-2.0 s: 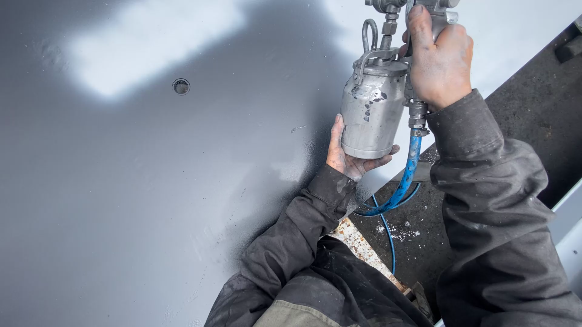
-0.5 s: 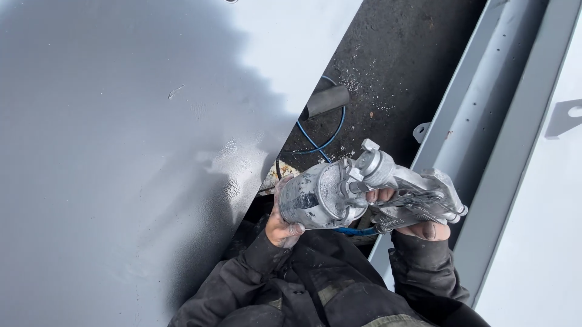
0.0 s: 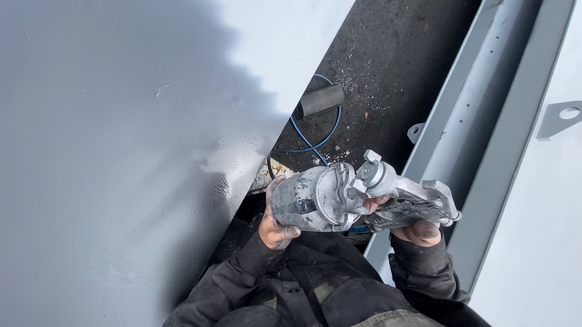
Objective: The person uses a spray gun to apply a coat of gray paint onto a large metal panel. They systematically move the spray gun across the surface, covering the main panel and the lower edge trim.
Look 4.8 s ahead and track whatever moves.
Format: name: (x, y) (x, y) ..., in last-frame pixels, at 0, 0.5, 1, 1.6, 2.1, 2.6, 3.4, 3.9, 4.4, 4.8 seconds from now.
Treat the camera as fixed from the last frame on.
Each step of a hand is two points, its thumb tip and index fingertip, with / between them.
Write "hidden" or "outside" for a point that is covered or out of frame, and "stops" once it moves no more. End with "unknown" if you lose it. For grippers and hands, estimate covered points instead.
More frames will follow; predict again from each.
silver spray gun with paint cup and blue hose: (353, 195) (355, 191) (347, 190) (310, 179) outside outside outside outside outside outside
left hand: (302, 235)/(284, 176) (305, 227)/(287, 174) (298, 227)/(282, 174) (269, 221)/(255, 168) (198, 77)/(247, 65) (152, 65)/(212, 46) (181, 28)/(236, 12) (175, 43)/(226, 23) (153, 53)/(207, 28) (126, 76)/(177, 46)
right hand: (432, 233)/(381, 202) (413, 219)/(393, 213) (413, 220)/(378, 193) (368, 207)/(332, 179) outside outside outside outside outside outside

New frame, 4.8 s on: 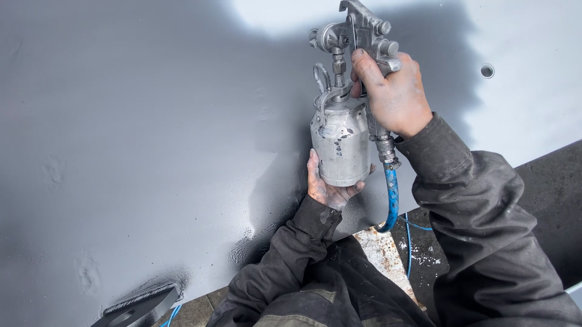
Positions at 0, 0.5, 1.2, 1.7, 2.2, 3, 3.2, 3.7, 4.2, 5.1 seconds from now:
silver spray gun with paint cup and blue hose: (351, 104) (350, 118) (380, 124) (400, 124) (406, 121) (409, 116) (401, 118) (380, 121) (364, 132) (369, 134)
left hand: (310, 150)/(346, 142) (310, 160)/(342, 155) (331, 162)/(372, 159) (351, 157)/(388, 160) (354, 157)/(391, 154) (357, 160)/(393, 154) (353, 162)/(389, 155) (338, 169)/(374, 155) (322, 178)/(357, 161) (326, 178)/(361, 163)
right hand: (359, 57)/(354, 82) (355, 72)/(350, 112) (394, 84)/(384, 102) (419, 84)/(409, 107) (430, 79)/(417, 101) (430, 75)/(420, 98) (421, 75)/(413, 99) (395, 83)/(390, 103) (375, 92)/(372, 114) (383, 93)/(377, 118)

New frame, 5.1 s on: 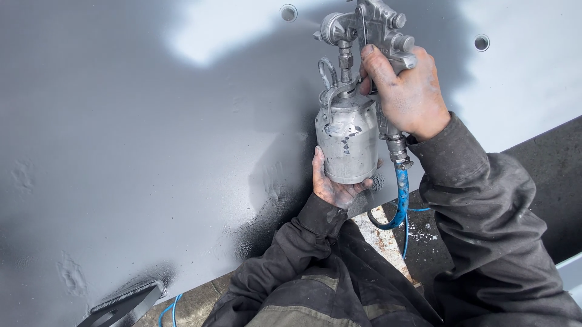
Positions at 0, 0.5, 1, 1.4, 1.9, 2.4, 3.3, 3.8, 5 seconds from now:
silver spray gun with paint cup and blue hose: (356, 100) (367, 93) (388, 88) (401, 86) (419, 85) (419, 87) (407, 86) (385, 87) (368, 96)
left hand: (314, 149)/(350, 133) (323, 141)/(363, 132) (337, 134)/(377, 126) (349, 130)/(387, 127) (367, 128)/(405, 125) (365, 135)/(402, 127) (361, 137)/(398, 123) (343, 141)/(379, 124) (328, 147)/(365, 133)
right hand: (368, 52)/(363, 80) (382, 45)/(375, 72) (405, 39)/(397, 65) (422, 38)/(410, 62) (444, 38)/(433, 64) (446, 40)/(431, 66) (425, 38)/(419, 63) (398, 41)/(394, 66) (382, 47)/(377, 72)

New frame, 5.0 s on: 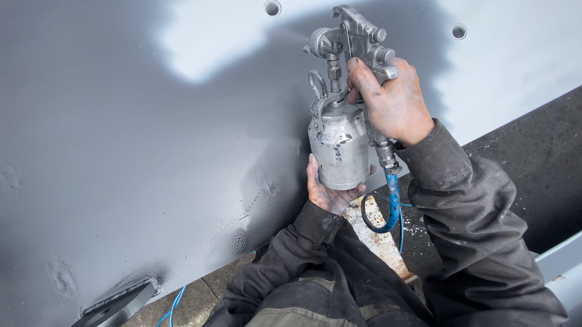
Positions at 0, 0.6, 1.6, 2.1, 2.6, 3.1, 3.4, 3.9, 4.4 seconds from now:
silver spray gun with paint cup and blue hose: (346, 109) (380, 104) (432, 108) (414, 105) (385, 108) (343, 114) (321, 123) (290, 143) (321, 119)
left hand: (309, 157)/(346, 142) (332, 148)/(369, 140) (374, 147)/(408, 144) (362, 150)/(398, 144) (342, 157)/(376, 145) (309, 164)/(344, 147) (292, 173)/(325, 155) (268, 193)/(298, 173) (289, 169)/(320, 154)
right hand: (354, 64)/(350, 88) (398, 58)/(389, 82) (464, 67)/(448, 86) (440, 62)/(426, 83) (400, 69)/(394, 91) (345, 76)/(345, 94) (318, 87)/(319, 105) (275, 109)/(281, 127) (316, 77)/(317, 99)

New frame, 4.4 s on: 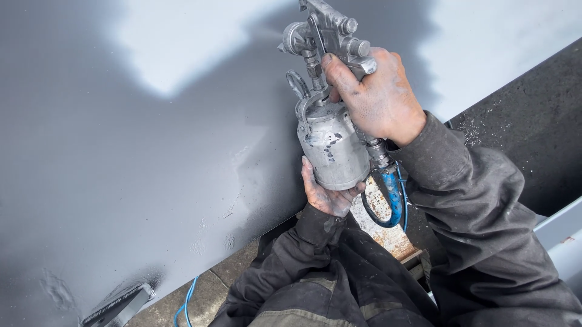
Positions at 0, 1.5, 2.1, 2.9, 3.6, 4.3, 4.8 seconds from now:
silver spray gun with paint cup and blue hose: (335, 106) (434, 90) (419, 91) (371, 111) (318, 139) (349, 125) (392, 111)
left hand: (304, 162)/(333, 142) (379, 141)/(416, 131) (371, 144)/(411, 130) (340, 166)/(374, 141) (302, 195)/(327, 169) (320, 173)/(351, 160) (351, 158)/(384, 149)
right hand: (330, 61)/(332, 86) (462, 46)/(446, 67) (440, 44)/(430, 68) (373, 70)/(373, 88) (302, 109)/(301, 118) (339, 81)/(351, 118) (388, 62)/(391, 100)

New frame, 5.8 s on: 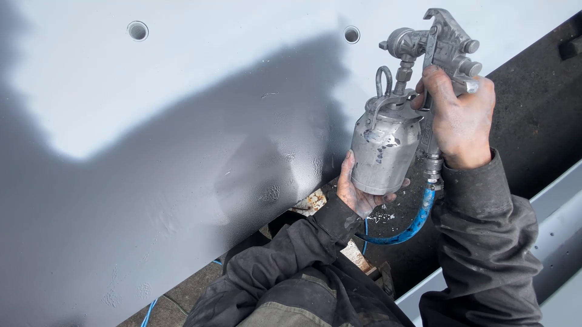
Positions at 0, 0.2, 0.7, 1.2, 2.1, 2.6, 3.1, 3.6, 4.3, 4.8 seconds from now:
silver spray gun with paint cup and blue hose: (403, 111) (407, 111) (391, 118) (364, 118) (269, 138) (265, 151) (307, 141) (349, 137) (401, 124) (414, 121)
left hand: (349, 151)/(386, 149) (353, 152)/(388, 149) (339, 161)/(376, 155) (320, 157)/(353, 156) (249, 191)/(282, 168) (247, 201)/(279, 177) (273, 188)/(310, 169) (304, 177)/(343, 165) (347, 164)/(384, 161) (360, 162)/(396, 157)
right hand: (432, 74)/(419, 85) (438, 76)/(426, 88) (413, 83)/(403, 93) (377, 78)/(370, 105) (250, 105)/(256, 123) (247, 120)/(249, 133) (305, 106)/(301, 120) (361, 100)/(351, 113) (429, 95)/(415, 107) (441, 91)/(430, 102)

